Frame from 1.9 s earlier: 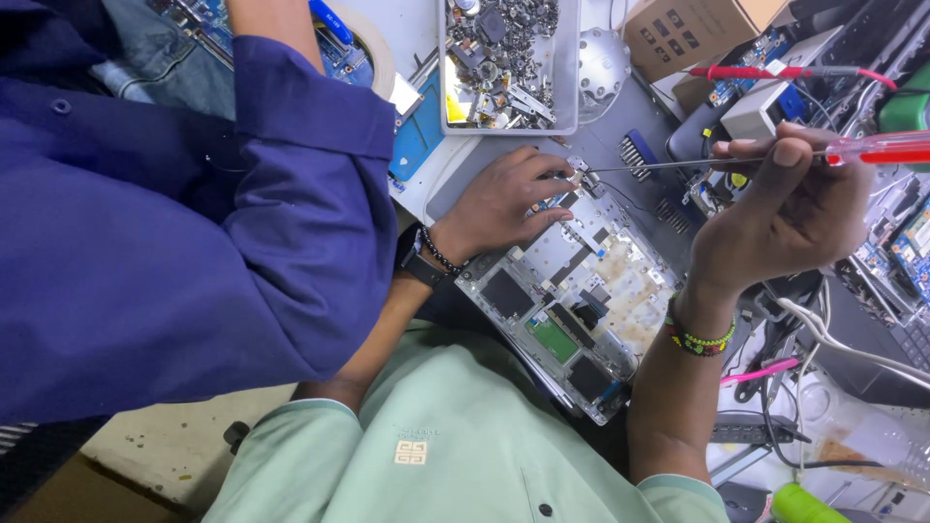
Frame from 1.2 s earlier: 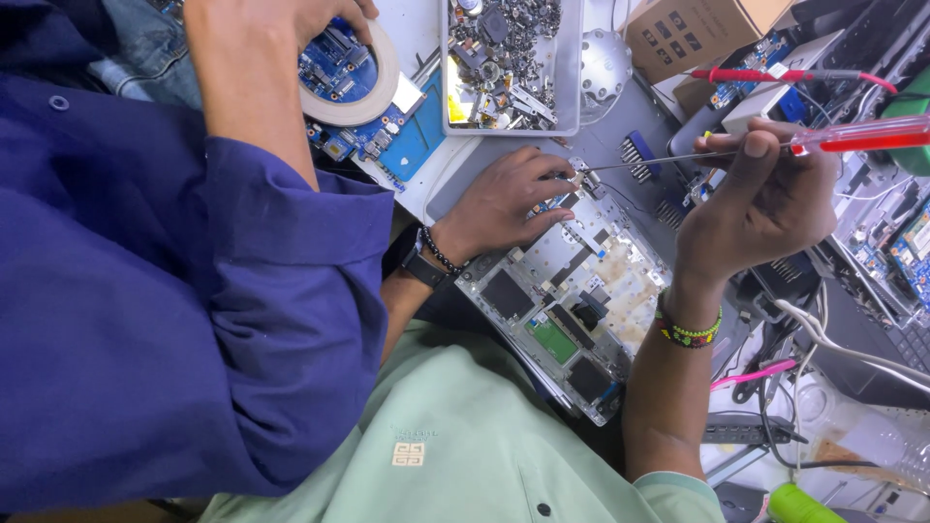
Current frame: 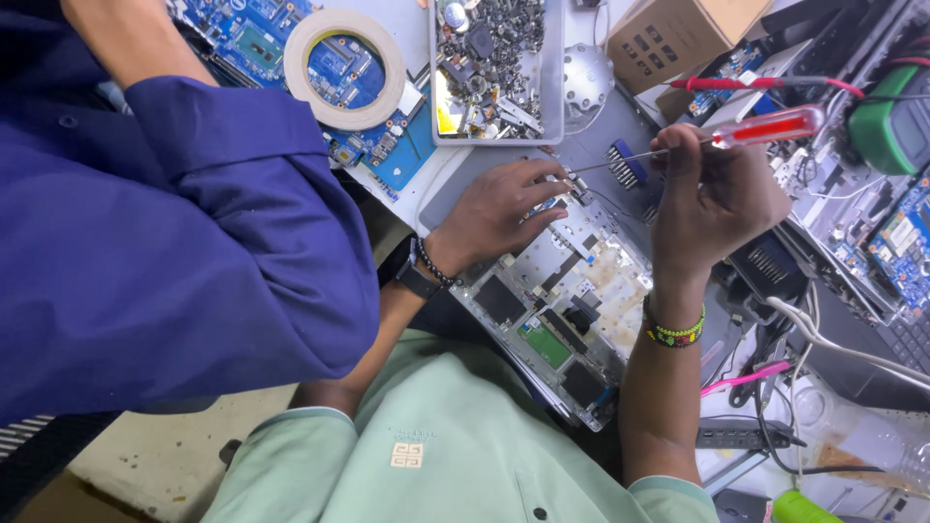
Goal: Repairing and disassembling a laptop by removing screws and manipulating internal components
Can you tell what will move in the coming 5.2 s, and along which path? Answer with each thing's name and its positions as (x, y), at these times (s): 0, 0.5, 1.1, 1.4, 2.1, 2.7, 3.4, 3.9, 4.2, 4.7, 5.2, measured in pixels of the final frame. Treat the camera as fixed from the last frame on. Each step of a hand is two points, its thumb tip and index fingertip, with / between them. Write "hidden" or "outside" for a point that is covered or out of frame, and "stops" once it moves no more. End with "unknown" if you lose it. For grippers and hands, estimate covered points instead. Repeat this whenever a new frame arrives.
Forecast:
long red-handled screwdriver: (705, 142) (717, 124) (729, 157) (734, 147) (767, 191) (743, 189) (761, 198) (788, 217) (808, 244) (817, 263) (780, 246)
left hand: (567, 212)/(568, 190) (631, 148)/(660, 148) (669, 157)/(676, 166) (675, 163)/(687, 169) (562, 169)/(576, 156) (562, 181)/(570, 171) (564, 179)/(571, 169) (578, 185)/(587, 171) (575, 189)/(585, 181) (578, 195)/(586, 187) (569, 188)/(582, 181)
right hand: (689, 126)/(680, 142) (683, 143)/(721, 124) (697, 115)/(754, 179) (751, 163)/(766, 135) (810, 167)/(847, 144) (777, 164)/(807, 148) (800, 176)/(836, 156) (845, 202)/(882, 181) (924, 241)/outside outside (910, 235)/(886, 260)

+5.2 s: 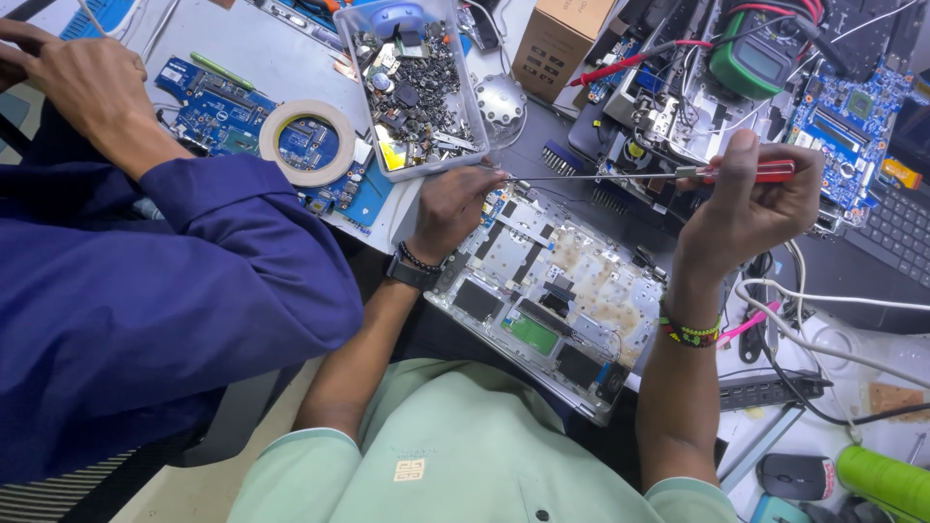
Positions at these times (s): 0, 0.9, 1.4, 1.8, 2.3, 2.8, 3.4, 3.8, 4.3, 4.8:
long red-handled screwdriver: (661, 176) (634, 157) (678, 146) (663, 156) (643, 153) (631, 146) (616, 130) (628, 124) (647, 135) (636, 132)
left hand: (501, 186)/(504, 175) (497, 185)/(498, 170) (509, 196)/(500, 154) (523, 215)/(529, 183) (525, 217)/(529, 184) (525, 216)/(527, 184) (555, 196)/(560, 158) (600, 156)/(599, 152) (638, 168)/(636, 136) (629, 180)/(636, 103)
right hand: (750, 135)/(745, 161) (688, 141)/(721, 116) (752, 119)/(822, 88) (700, 128)/(756, 110) (673, 122)/(717, 106) (658, 114)/(704, 97) (595, 122)/(649, 57) (638, 118)/(666, 55) (618, 105)/(667, 141) (638, 127)/(652, 110)

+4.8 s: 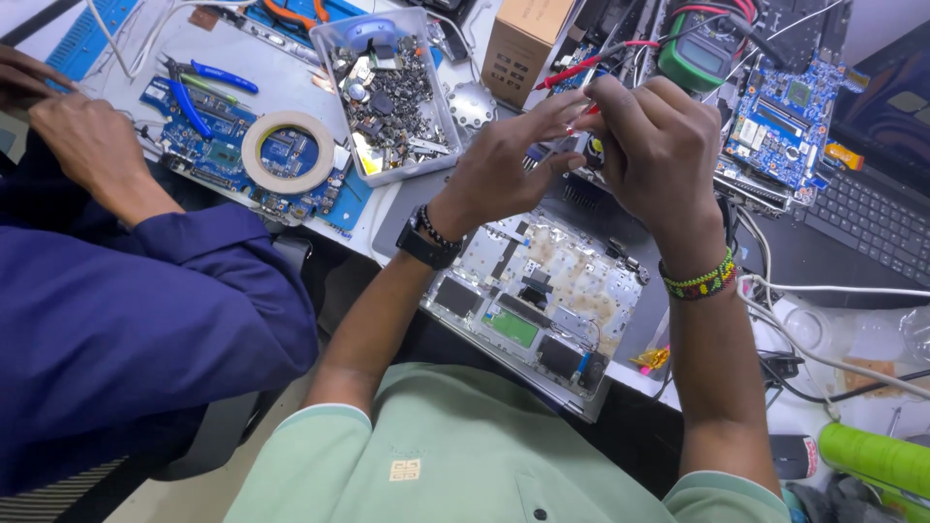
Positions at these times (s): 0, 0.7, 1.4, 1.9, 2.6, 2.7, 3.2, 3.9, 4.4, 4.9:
long red-handled screwdriver: (584, 116) (592, 132) (605, 113) (597, 115) (598, 108) (599, 117) (610, 106) (596, 127) (594, 137) (581, 127)
left hand: (585, 163)/(582, 89) (585, 123)/(593, 147) (594, 138)/(613, 109) (598, 131)/(595, 154) (585, 114)/(590, 147) (590, 118)/(594, 153) (595, 126)/(618, 117) (584, 131)/(608, 110) (563, 157)/(564, 178) (554, 151)/(574, 150)
right hand: (582, 109)/(595, 94) (602, 116)/(622, 113) (592, 113)/(637, 127) (597, 115)/(600, 96) (598, 104)/(595, 76) (602, 114)/(608, 105) (598, 102)/(641, 124) (609, 101)/(633, 115) (595, 132)/(582, 119) (589, 119)/(577, 100)

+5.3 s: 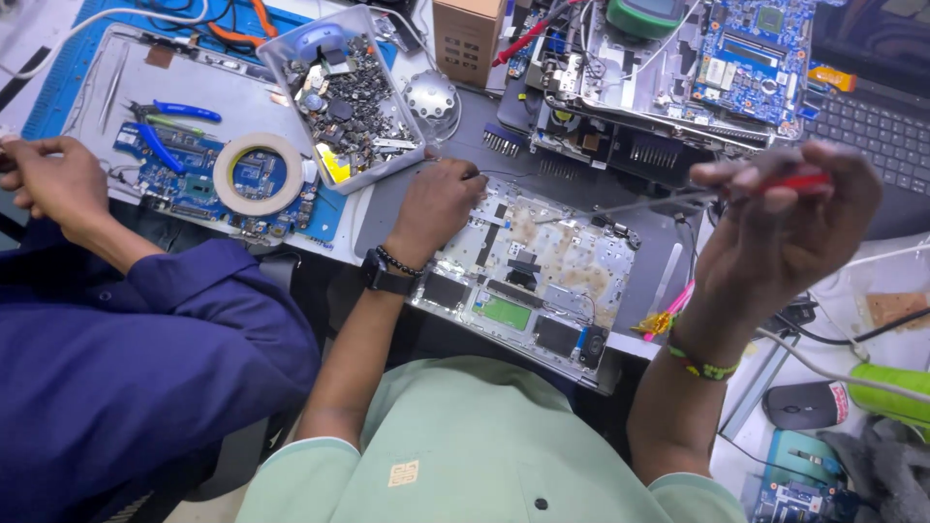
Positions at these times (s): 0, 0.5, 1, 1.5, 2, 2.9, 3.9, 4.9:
long red-handled screwdriver: (719, 193) (795, 315) (843, 350) (825, 311) (808, 289) (788, 263) (839, 304) (733, 304)
left hand: (471, 190)/(478, 189) (482, 183)/(478, 179) (630, 236)/(669, 221) (641, 219)/(671, 203) (636, 225)/(663, 214) (636, 234)/(663, 221) (640, 228)/(653, 187) (525, 222)/(524, 192)
right hand: (781, 189)/(816, 156) (874, 349)/outside outside (915, 364)/(914, 349) (865, 335)/(884, 319) (851, 303)/(838, 297) (916, 355)/outside (848, 358)/(917, 374)

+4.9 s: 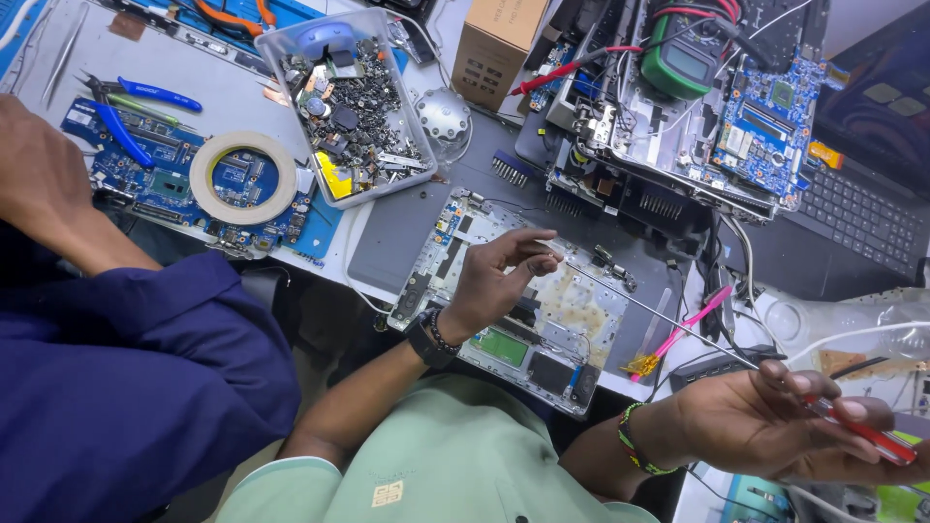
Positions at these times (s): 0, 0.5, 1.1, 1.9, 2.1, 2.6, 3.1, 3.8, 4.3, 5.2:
long red-handled screwdriver: (744, 363) (727, 376) (726, 377) (728, 369) (728, 371) (727, 374) (721, 373) (709, 359) (710, 357) (710, 331)
left hand: (554, 265)/(555, 233) (519, 271)/(540, 259) (539, 280)/(548, 266) (535, 277)/(542, 266) (533, 278)/(544, 263) (535, 281)/(545, 267) (537, 278)/(546, 264) (527, 283)/(533, 273) (524, 283)/(531, 272) (517, 280)/(524, 270)
right hand: (855, 430)/(914, 450) (842, 450)/(889, 456) (841, 462)/(865, 464) (845, 457)/(862, 453) (844, 461)/(868, 458) (845, 458)/(844, 448) (833, 457)/(854, 447) (844, 433)/(844, 415) (844, 433)/(839, 411) (828, 368)/(853, 362)

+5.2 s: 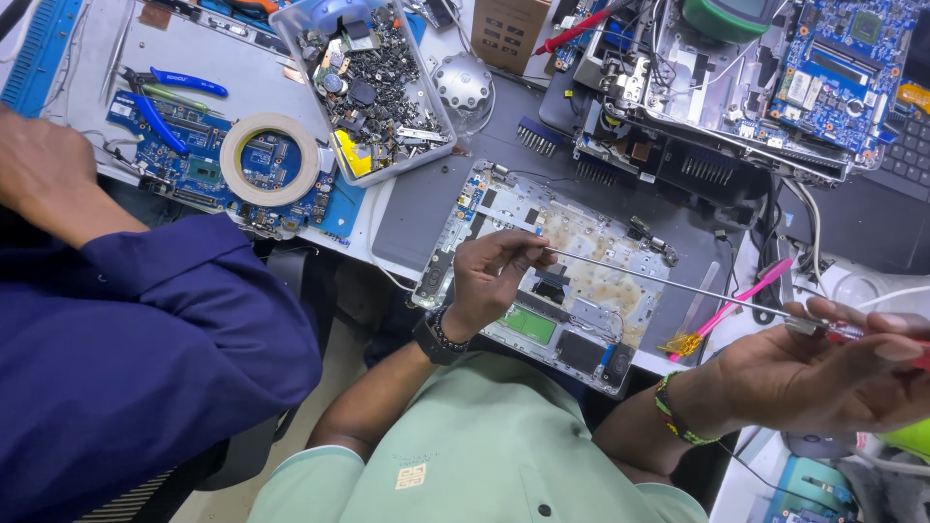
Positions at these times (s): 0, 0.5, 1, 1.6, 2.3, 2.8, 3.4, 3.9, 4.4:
long red-handled screwdriver: (756, 307) (735, 293) (708, 269) (689, 293) (715, 316) (705, 315) (695, 309) (689, 303) (687, 293)
left hand: (539, 253)/(547, 242) (520, 250)/(528, 241) (460, 227)/(451, 195) (480, 285)/(486, 276) (496, 282)/(499, 271) (505, 279)/(505, 262) (495, 274)/(493, 259) (490, 272)/(490, 262) (487, 272)/(494, 261)
right hand: (901, 349)/outside (862, 324)/(900, 329) (823, 306)/(824, 297) (801, 322)/(796, 303) (840, 349)/(837, 344) (823, 345)/(836, 343) (813, 331)/(837, 341) (816, 334)/(844, 321) (810, 318)/(827, 302)

